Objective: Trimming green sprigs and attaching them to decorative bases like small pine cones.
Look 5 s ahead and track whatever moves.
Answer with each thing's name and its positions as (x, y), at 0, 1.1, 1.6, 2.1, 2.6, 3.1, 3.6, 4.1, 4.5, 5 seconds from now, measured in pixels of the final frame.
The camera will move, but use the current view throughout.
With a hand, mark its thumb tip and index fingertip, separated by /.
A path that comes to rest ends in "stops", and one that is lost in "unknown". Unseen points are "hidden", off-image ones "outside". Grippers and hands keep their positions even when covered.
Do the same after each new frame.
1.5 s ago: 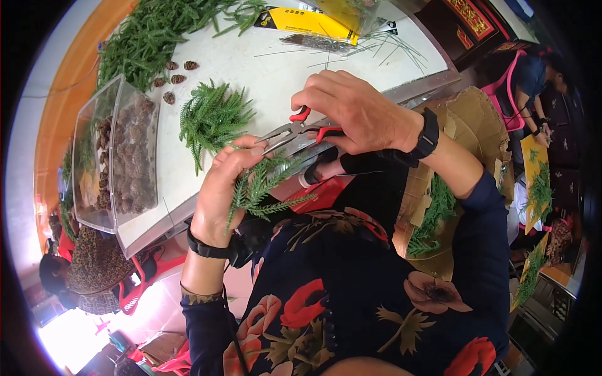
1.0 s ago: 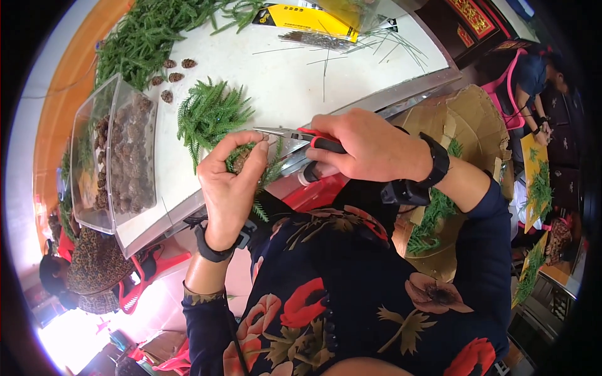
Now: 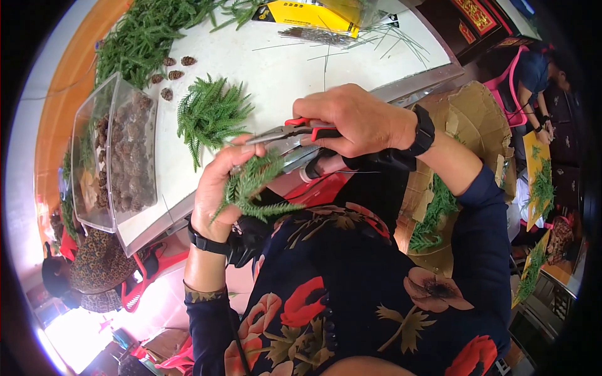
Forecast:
red and black needle-nose pliers: (293, 131) (295, 136) (296, 136) (298, 134) (305, 139) (295, 139) (294, 136) (343, 91) (339, 83) (326, 77)
green sprig with pine cone: (252, 183) (250, 176) (255, 195) (259, 176) (255, 169) (246, 160) (257, 163) hidden hidden hidden
left hand: (247, 149)/(255, 144) (250, 148)/(251, 143) (249, 157)/(263, 149) (261, 146)/(263, 140) (250, 141)/(252, 133) (248, 141)/(245, 131) (259, 146)/(258, 130) (136, 196)/(119, 180) (158, 181)/(148, 153) (218, 125)/(225, 95)
right hand: (313, 144)/(304, 122) (315, 164)/(318, 145) (314, 140)/(298, 120) (309, 161)/(311, 150) (310, 163)/(315, 147) (303, 163)/(304, 143) (303, 161)/(308, 142) (355, 112)/(361, 94) (350, 96)/(357, 85) (339, 90)/(346, 82)

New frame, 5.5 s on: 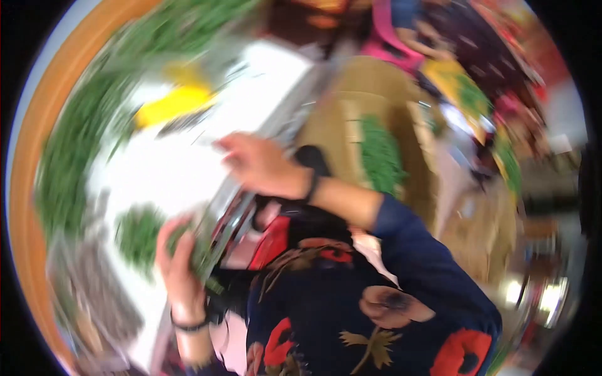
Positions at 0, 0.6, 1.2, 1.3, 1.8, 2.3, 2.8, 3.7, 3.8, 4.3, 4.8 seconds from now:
red and black needle-nose pliers: (201, 188) (199, 234) (194, 239) (193, 239) (193, 231) (172, 230) (195, 234) (205, 236) (204, 235) (210, 237) (205, 232)
green sprig with pine cone: (196, 246) (198, 256) (201, 259) (201, 259) (199, 258) (200, 250) (203, 255) (210, 262) (209, 261) (209, 260) (204, 261)
left hand: (187, 238)/(181, 221) (173, 254)/(163, 240) (171, 262)/(160, 245) (171, 262)/(160, 245) (171, 259)/(168, 245) (165, 253)/(163, 240) (175, 257)/(168, 246) (178, 260)/(174, 248) (177, 260)/(174, 247) (180, 258)/(178, 245) (169, 255)/(176, 240)
right hand: (228, 161)/(223, 151) (217, 245)/(208, 229) (210, 253)/(203, 239) (210, 253)/(202, 240) (215, 233)/(203, 220) (193, 200)/(167, 191) (218, 254)/(206, 241) (221, 255)/(216, 240) (222, 254)/(216, 239) (232, 256)/(229, 234) (233, 245)/(225, 223)

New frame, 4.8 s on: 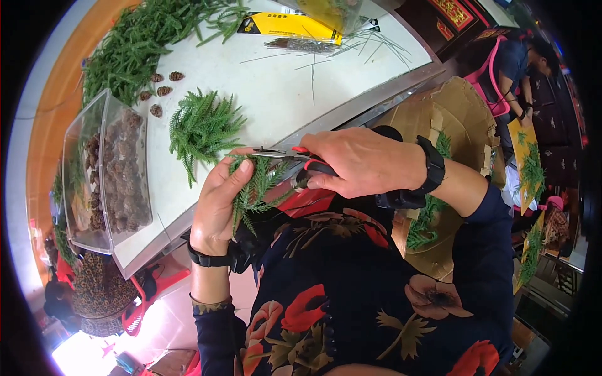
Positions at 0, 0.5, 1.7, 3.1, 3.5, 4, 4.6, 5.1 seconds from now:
red and black needle-nose pliers: (295, 156) (288, 174) outside (319, 74) stops
green sprig with pine cone: (252, 186) (253, 195) outside hidden hidden hidden hidden hidden
small brown pine cone: (156, 110) (156, 110) (156, 110) (156, 110) (156, 110) (149, 93) (138, 62) (121, 42)
thin green wire: (264, 57) (264, 57) (264, 57) (264, 57) (248, 63) (219, 74) (129, 49) (115, 41)
left hand: (245, 159)/(255, 149) (252, 186)/(254, 169) (188, 186)/(182, 186) (188, 185)/(191, 192) (175, 164)/(166, 154) (151, 117)/(146, 115) (137, 66)/(143, 48) (122, 47)/(123, 30)
right hand: (316, 183)/(318, 158) (307, 190)/(309, 171) outside (268, 60)/(274, 61) (252, 44)/(256, 48) (235, 77)/(225, 78) (157, 40)/(153, 37) (144, 24)/(137, 24)

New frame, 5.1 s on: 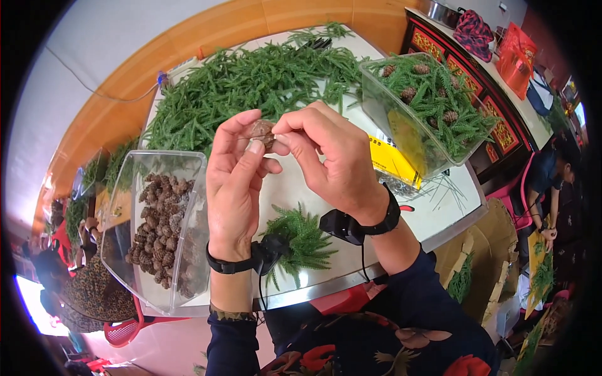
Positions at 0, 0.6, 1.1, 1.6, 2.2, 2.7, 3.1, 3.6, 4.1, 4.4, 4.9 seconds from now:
small brown pine cone: (261, 135) (251, 135) (257, 138) (252, 137) (247, 135) (250, 138) (246, 138) (253, 138) stops
thin green wire: (262, 138) (253, 135) (247, 136) (251, 138) (245, 138) (255, 139) (257, 139) (250, 136) (254, 134) (256, 133) (254, 143)
left hand: (259, 141)/(256, 112) (246, 140)/(246, 116) (240, 140)/(252, 117) (238, 141)/(244, 118) (246, 143)/(237, 117) (249, 143)/(245, 120) (243, 141)/(241, 119) (241, 141)/(247, 120) (245, 141)/(242, 120) (253, 142)/(247, 119) (252, 141)/(244, 121)
right hand: (291, 131)/(285, 128) (284, 133)/(278, 128) stops

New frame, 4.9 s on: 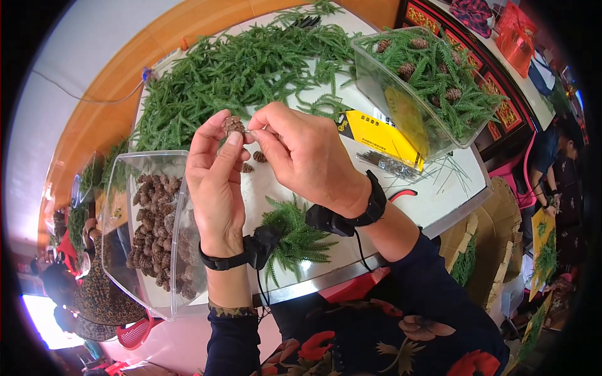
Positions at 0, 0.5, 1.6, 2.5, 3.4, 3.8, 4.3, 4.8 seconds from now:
small brown pine cone: (234, 128) (235, 127) (232, 211) (265, 288) (299, 304) (311, 296) (298, 299) (295, 300)
thin green wire: (243, 132) (231, 124) (243, 215) (269, 287) (287, 296) (295, 289) (289, 288) (295, 292)
left hand: (234, 133)/(225, 112) (236, 132)/(230, 112) (205, 212)/(220, 191) (238, 287)/(256, 273) (280, 299)/(295, 292) (301, 290)/(309, 282) (284, 293)/(296, 283) (278, 297)/(292, 284)
right hand: (264, 129)/(262, 124) (265, 125)/(263, 119) (265, 212)/(266, 208) (287, 279)/(288, 277) (317, 286)/(315, 284) (305, 294)/(306, 287) (324, 274)/(319, 270) (320, 287)/(323, 284)

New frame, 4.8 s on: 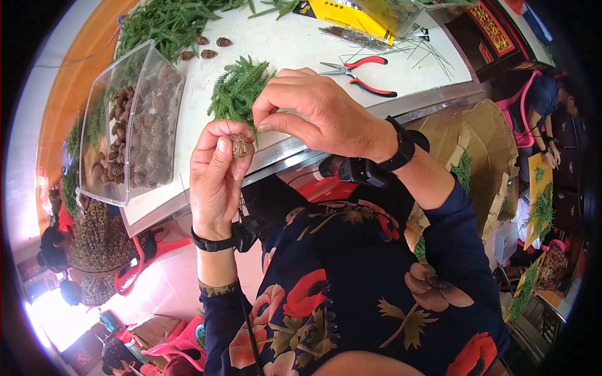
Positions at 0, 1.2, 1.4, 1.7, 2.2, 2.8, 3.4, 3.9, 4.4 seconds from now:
small brown pine cone: (239, 146) (244, 128) (249, 127) (248, 125) (248, 126) (255, 135) (261, 132) (266, 131) (267, 137)
thin green wire: (237, 134) (235, 122) (239, 123) (237, 124) (234, 126) (239, 132) (249, 128) (253, 131) (254, 132)
left hand: (217, 138)/(236, 126) (230, 133)/(227, 116) (237, 134)/(235, 115) (241, 131)/(241, 110) (234, 135)/(238, 113) (229, 134)/(248, 126) (252, 137)/(255, 117) (257, 138)/(259, 117) (252, 136)/(264, 122)
right hand: (267, 130)/(270, 122) (264, 118)/(267, 113) (266, 119)/(268, 117) (264, 120)/(266, 119) (266, 120)/(269, 116) (271, 126)/(274, 124) (279, 126)/(282, 123) (282, 126)/(284, 125) (283, 131)/(284, 131)

